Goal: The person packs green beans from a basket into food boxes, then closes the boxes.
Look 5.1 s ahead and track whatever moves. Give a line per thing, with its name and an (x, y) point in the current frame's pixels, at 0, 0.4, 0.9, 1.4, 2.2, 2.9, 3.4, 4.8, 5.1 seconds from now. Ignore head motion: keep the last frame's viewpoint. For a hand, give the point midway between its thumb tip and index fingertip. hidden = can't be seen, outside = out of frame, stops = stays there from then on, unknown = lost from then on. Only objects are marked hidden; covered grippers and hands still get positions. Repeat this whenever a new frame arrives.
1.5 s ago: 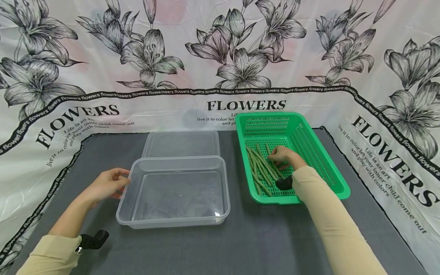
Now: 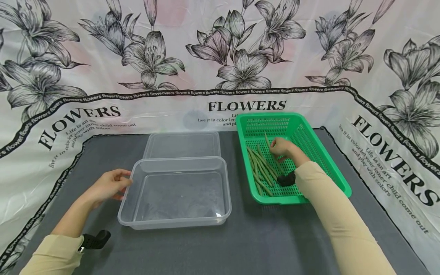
green bean: (272, 154) (270, 145) (266, 139) (256, 138) (231, 145) (208, 157) (195, 168) (160, 191) (157, 192)
right hand: (273, 148) (272, 142) (267, 136) (257, 134) (232, 142) (208, 152) (193, 163) (164, 182) (160, 184)

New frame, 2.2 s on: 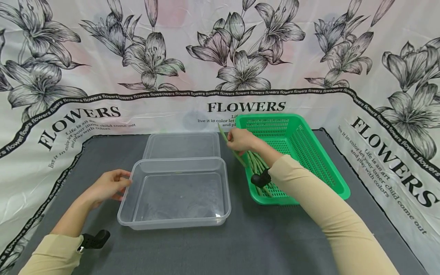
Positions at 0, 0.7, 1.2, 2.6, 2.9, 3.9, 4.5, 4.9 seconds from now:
green bean: (230, 146) (207, 158) (195, 169) (160, 192) (157, 193) (154, 198) stops
right hand: (232, 142) (208, 153) (193, 163) (164, 182) (160, 184) (169, 160) (194, 143) (222, 130)

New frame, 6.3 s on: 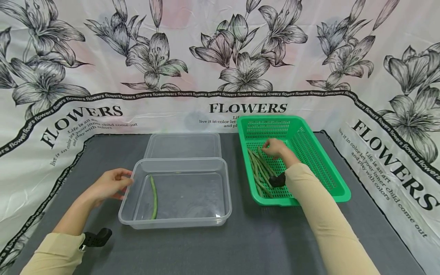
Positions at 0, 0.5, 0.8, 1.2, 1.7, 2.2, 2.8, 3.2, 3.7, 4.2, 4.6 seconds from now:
green bean: (267, 165) (268, 165) (267, 165) (267, 165) (268, 164) (268, 157) (270, 147) (267, 142) (256, 141) (238, 146) (226, 150)
right hand: (266, 149) (265, 153) (264, 155) (265, 157) (267, 154) (269, 149) (269, 139) (262, 130) (250, 129) (234, 133) (223, 138)

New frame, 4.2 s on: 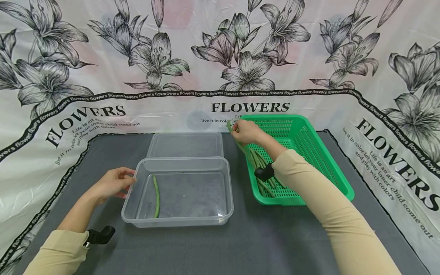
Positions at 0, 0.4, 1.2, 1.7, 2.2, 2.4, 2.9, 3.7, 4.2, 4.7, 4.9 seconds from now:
green bean: (240, 145) (228, 150) (200, 167) (186, 176) (174, 183) (171, 186) (166, 191) (163, 195) stops
right hand: (236, 133) (225, 137) (196, 153) (182, 163) (173, 171) (171, 173) (167, 175) (166, 169) (174, 153) (197, 140) (208, 133)

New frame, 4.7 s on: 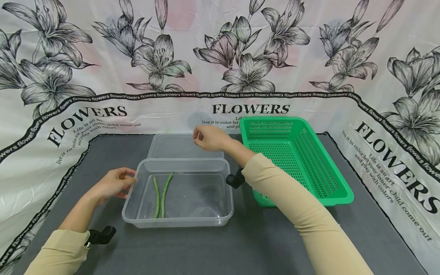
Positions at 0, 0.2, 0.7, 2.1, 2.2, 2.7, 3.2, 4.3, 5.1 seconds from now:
green bean: (271, 171) (271, 171) (271, 171) (271, 171) (271, 171) (271, 171) (271, 172) (273, 160) (268, 144)
right hand: (198, 140) (209, 134) (235, 124) (265, 147) (266, 149) (267, 158) (268, 163) (268, 150) (264, 135)

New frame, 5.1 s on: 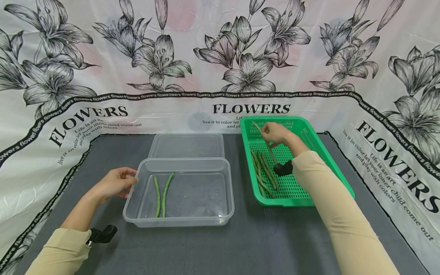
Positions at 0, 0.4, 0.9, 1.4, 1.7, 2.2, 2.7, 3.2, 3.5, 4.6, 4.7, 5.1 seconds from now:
green bean: (268, 144) (262, 142) (249, 143) (230, 148) (217, 153) (196, 169) (182, 179) (173, 187) (170, 191) (170, 196) stops
right hand: (265, 134) (258, 131) (246, 130) (228, 137) (215, 144) (193, 157) (181, 168) (176, 174) (174, 177) (175, 172) (176, 171) (183, 164)

